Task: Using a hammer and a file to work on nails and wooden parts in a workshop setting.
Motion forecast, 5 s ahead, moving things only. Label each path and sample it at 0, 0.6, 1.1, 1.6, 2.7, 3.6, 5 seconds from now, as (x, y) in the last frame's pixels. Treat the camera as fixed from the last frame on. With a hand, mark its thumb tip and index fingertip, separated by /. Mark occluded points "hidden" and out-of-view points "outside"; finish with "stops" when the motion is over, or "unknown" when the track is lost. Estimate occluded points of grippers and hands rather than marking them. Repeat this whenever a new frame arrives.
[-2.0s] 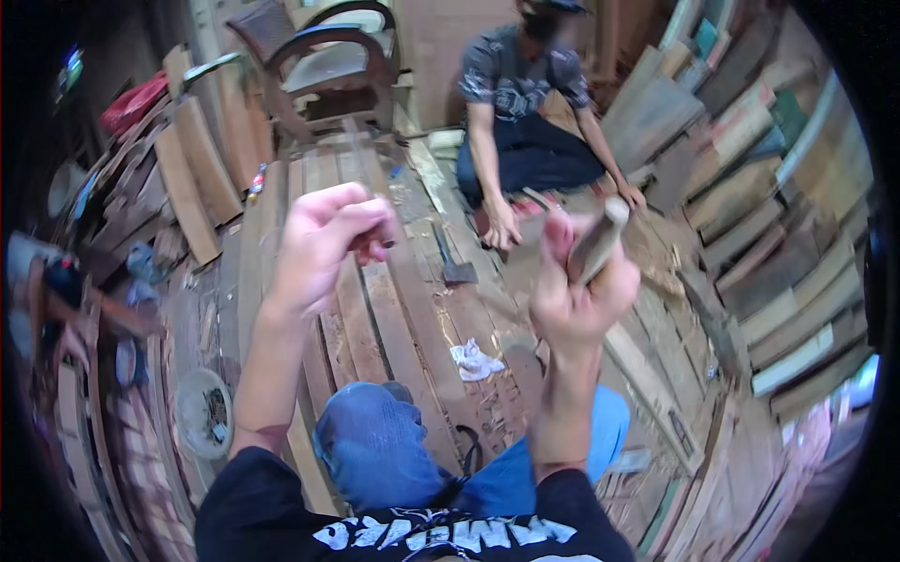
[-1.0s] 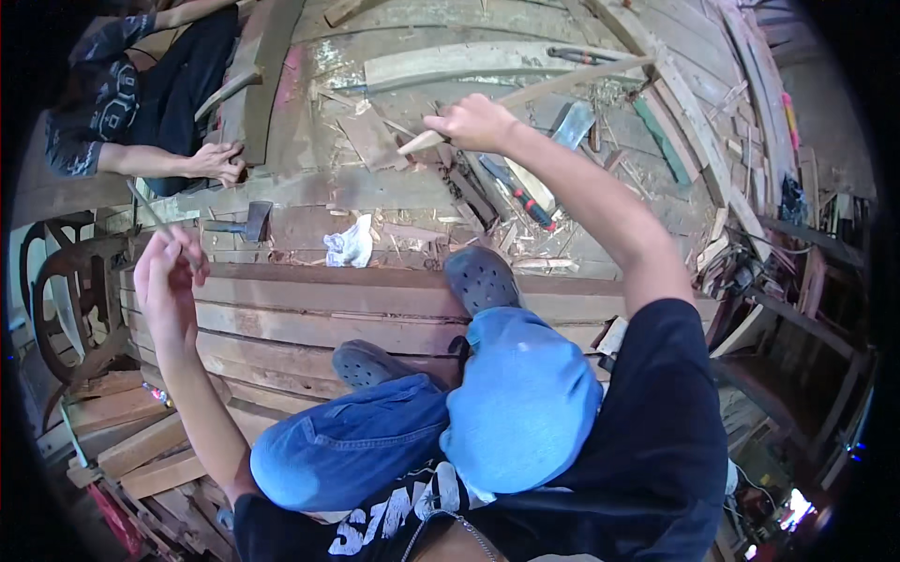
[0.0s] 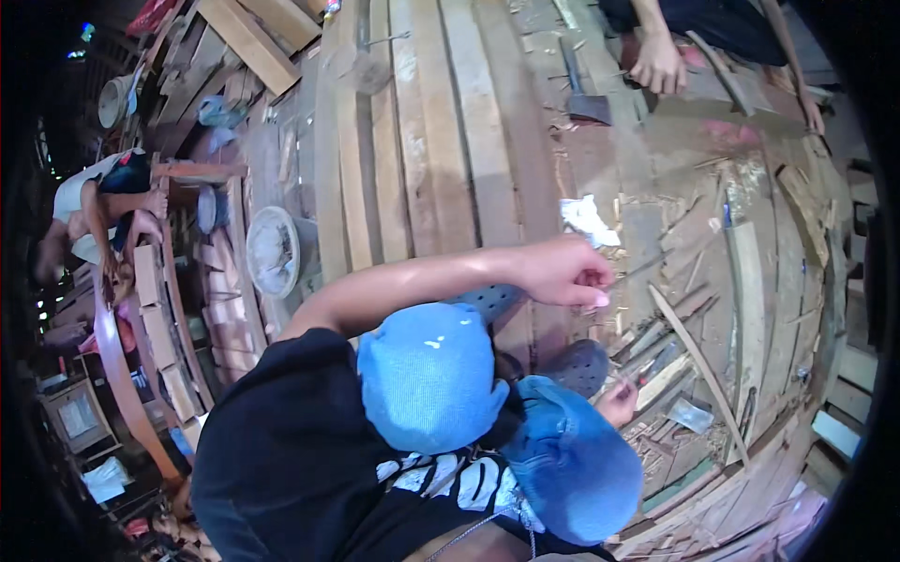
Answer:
thin metal file: hidden hidden hidden (547, 210) (533, 198) (506, 199) (502, 183)
claw hammer with black handle: hidden (478, 495) (472, 493) hidden (566, 241) (556, 217) (568, 189)
left hand: (603, 303)/(594, 292) (593, 296)/(590, 287) (644, 317)/(641, 308) (523, 223)/(524, 215) (521, 210)/(521, 204) (505, 222)/(499, 223) (507, 204)/(499, 208)
right hand: (623, 379)/(625, 382) (480, 462)/(470, 467) (499, 482)/(479, 479) (554, 520)/(540, 518) (551, 286)/(562, 293) (550, 265)/(564, 272) (575, 234)/(585, 243)

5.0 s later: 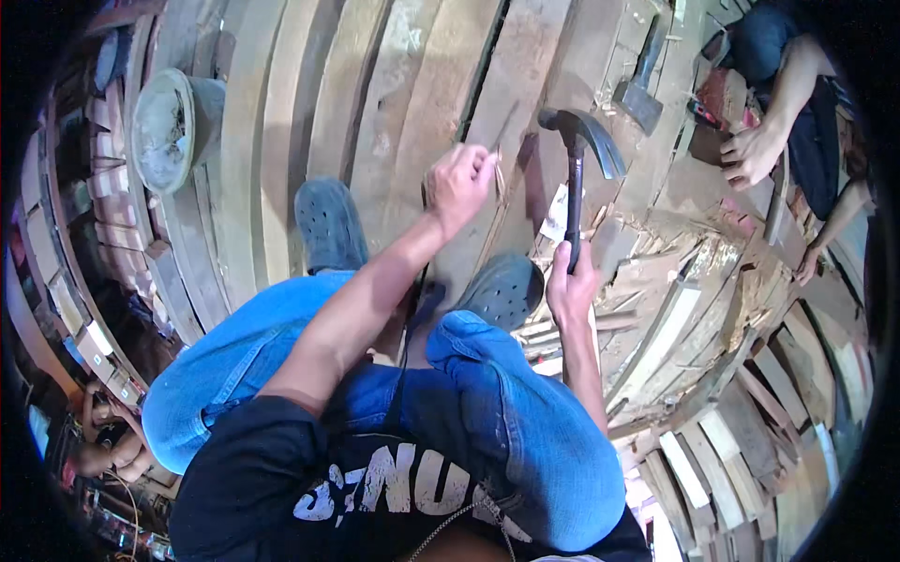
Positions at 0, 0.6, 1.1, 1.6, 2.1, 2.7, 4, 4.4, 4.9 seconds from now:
claw hammer with black handle: (575, 180) (546, 183) (555, 169) (561, 168) (554, 165) stops
left hand: (496, 160)/(484, 158) (491, 158)/(482, 162) (494, 159)/(484, 162) (494, 155)/(486, 161) (490, 154)/(486, 153) stops
right hand: (562, 243)/(564, 251) (540, 235)/(557, 236) (546, 220)/(561, 228) (553, 221)/(568, 229) (547, 219)/(564, 227) stops

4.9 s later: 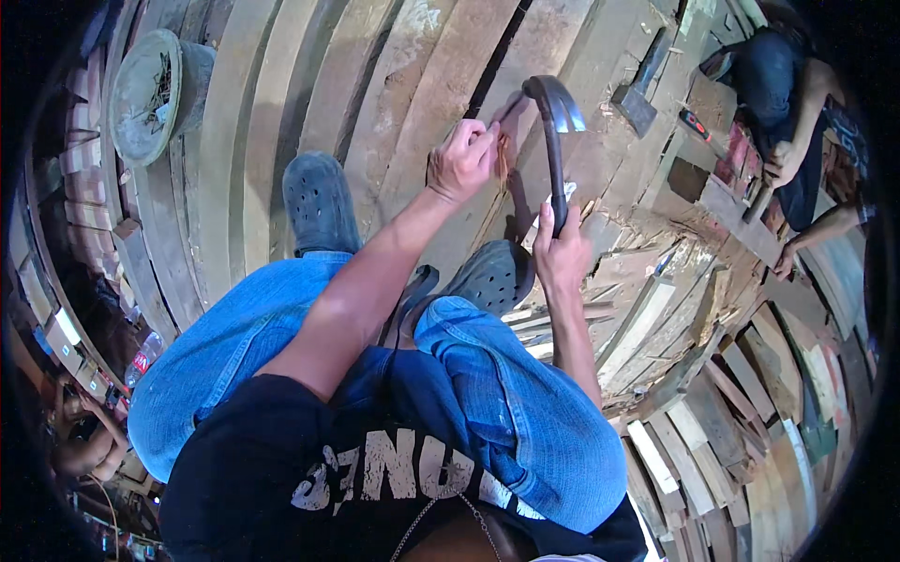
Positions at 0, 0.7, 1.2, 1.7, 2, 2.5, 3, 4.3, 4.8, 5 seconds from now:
thin metal file: (509, 111) (509, 115) (501, 128) (489, 137) (493, 133) (498, 127) stops
claw hammer with black handle: (555, 155) (548, 175) (534, 178) (539, 182) (532, 186) (522, 212) (521, 215) (565, 153) (574, 150) (566, 150)
left hand: (493, 137)/(493, 135) (494, 138)/(493, 133) (491, 144)/(494, 132) (475, 167)/(473, 156) stops
right hand: (544, 207)/(558, 214) (539, 227)/(554, 233) (531, 231)/(549, 236) (533, 235)/(549, 237) (530, 240)/(548, 235) (525, 256)/(541, 259) (523, 260)/(539, 265) (555, 207)/(569, 214) (560, 202)/(571, 211) (559, 201)/(572, 212)

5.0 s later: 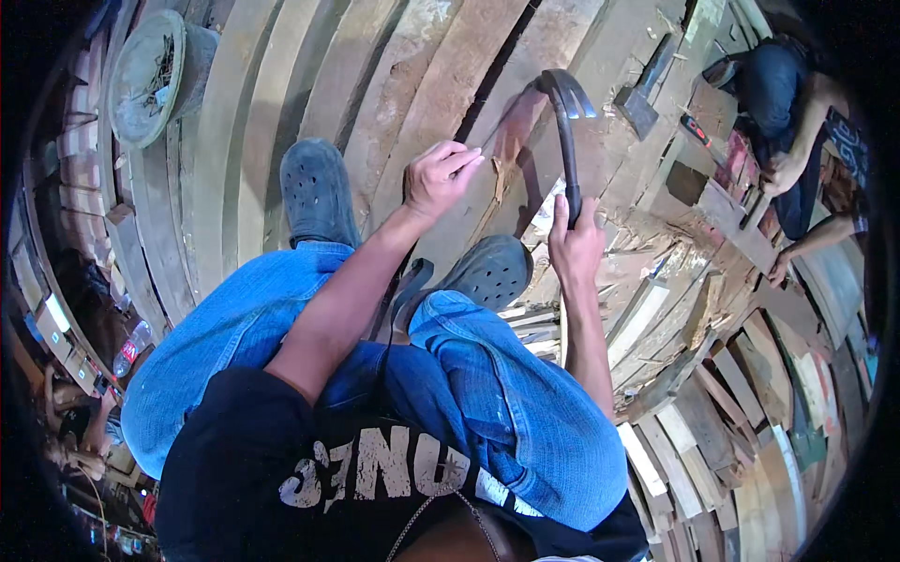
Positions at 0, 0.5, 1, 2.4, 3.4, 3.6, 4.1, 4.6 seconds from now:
claw hammer with black handle: (568, 148) (578, 155) (576, 152) (561, 149) (557, 150) (554, 160) (541, 177) (538, 183)
left hand: (477, 161)/(476, 153) (490, 159)/(496, 138) (487, 149)/(490, 137) stops
right hand: (560, 198)/(572, 210) (565, 206)/(570, 219) (564, 205)/(569, 215) (553, 199)/(563, 205) (551, 202)/(564, 205) (546, 210)/(558, 216) (535, 227)/(548, 233) (532, 233)/(547, 234)

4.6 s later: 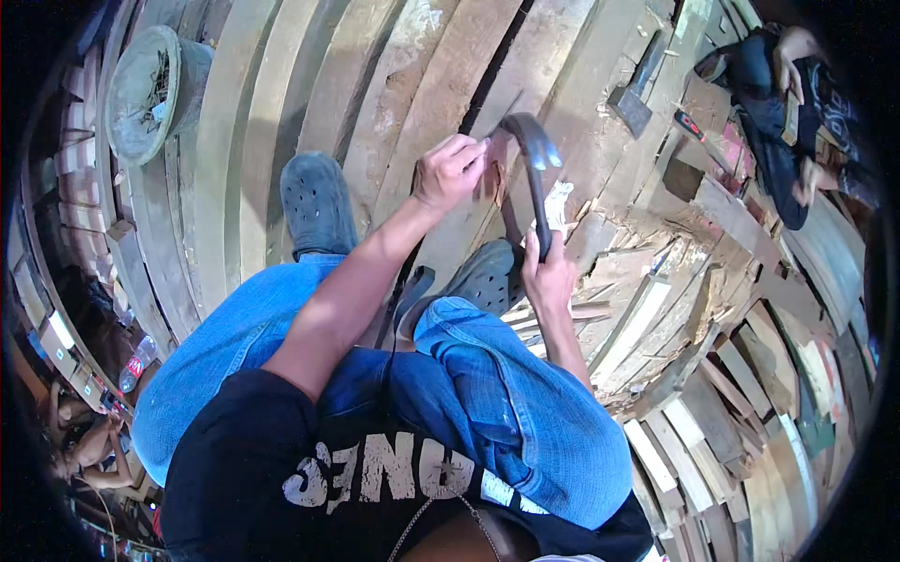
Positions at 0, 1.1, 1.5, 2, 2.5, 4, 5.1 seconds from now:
claw hammer with black handle: (536, 187) (531, 189) (528, 179) (530, 160) (537, 183) (518, 188) (527, 183)
left hand: (483, 151)/(484, 147) (479, 154)/(482, 146) (479, 157)/(483, 143) (484, 155)/(487, 141) (493, 142)/(496, 132) (475, 134)/(476, 123) (488, 142)/(486, 137)
right hand: (532, 237)/(547, 236) (526, 235)/(539, 224) (525, 222)/(536, 213) (525, 183)/(528, 195) (525, 203)/(529, 207) (512, 197)/(506, 200) (524, 196)/(522, 206)

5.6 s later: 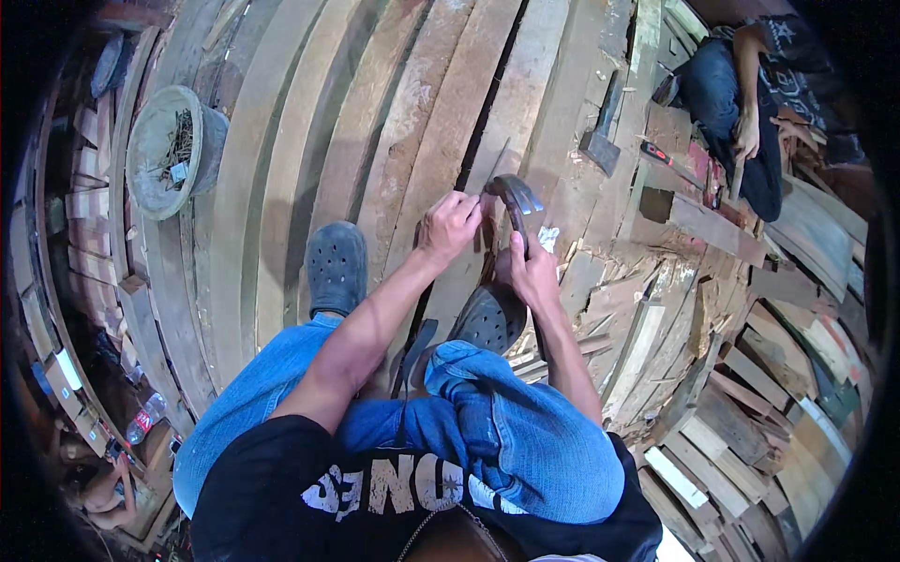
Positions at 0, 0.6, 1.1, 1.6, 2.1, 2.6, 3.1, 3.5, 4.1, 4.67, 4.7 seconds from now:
claw hammer with black handle: (517, 225) (517, 225) (512, 237) (518, 229) (526, 210) (529, 201) (533, 192) (536, 184) (536, 177) stops
right hand: (516, 235)/(519, 246) (516, 235)/(520, 250) (509, 251)/(518, 258) (512, 242)/(522, 249) (518, 219)/(529, 229) (520, 209)/(530, 220) (528, 198)/(535, 210) (529, 190)/(537, 201) stops

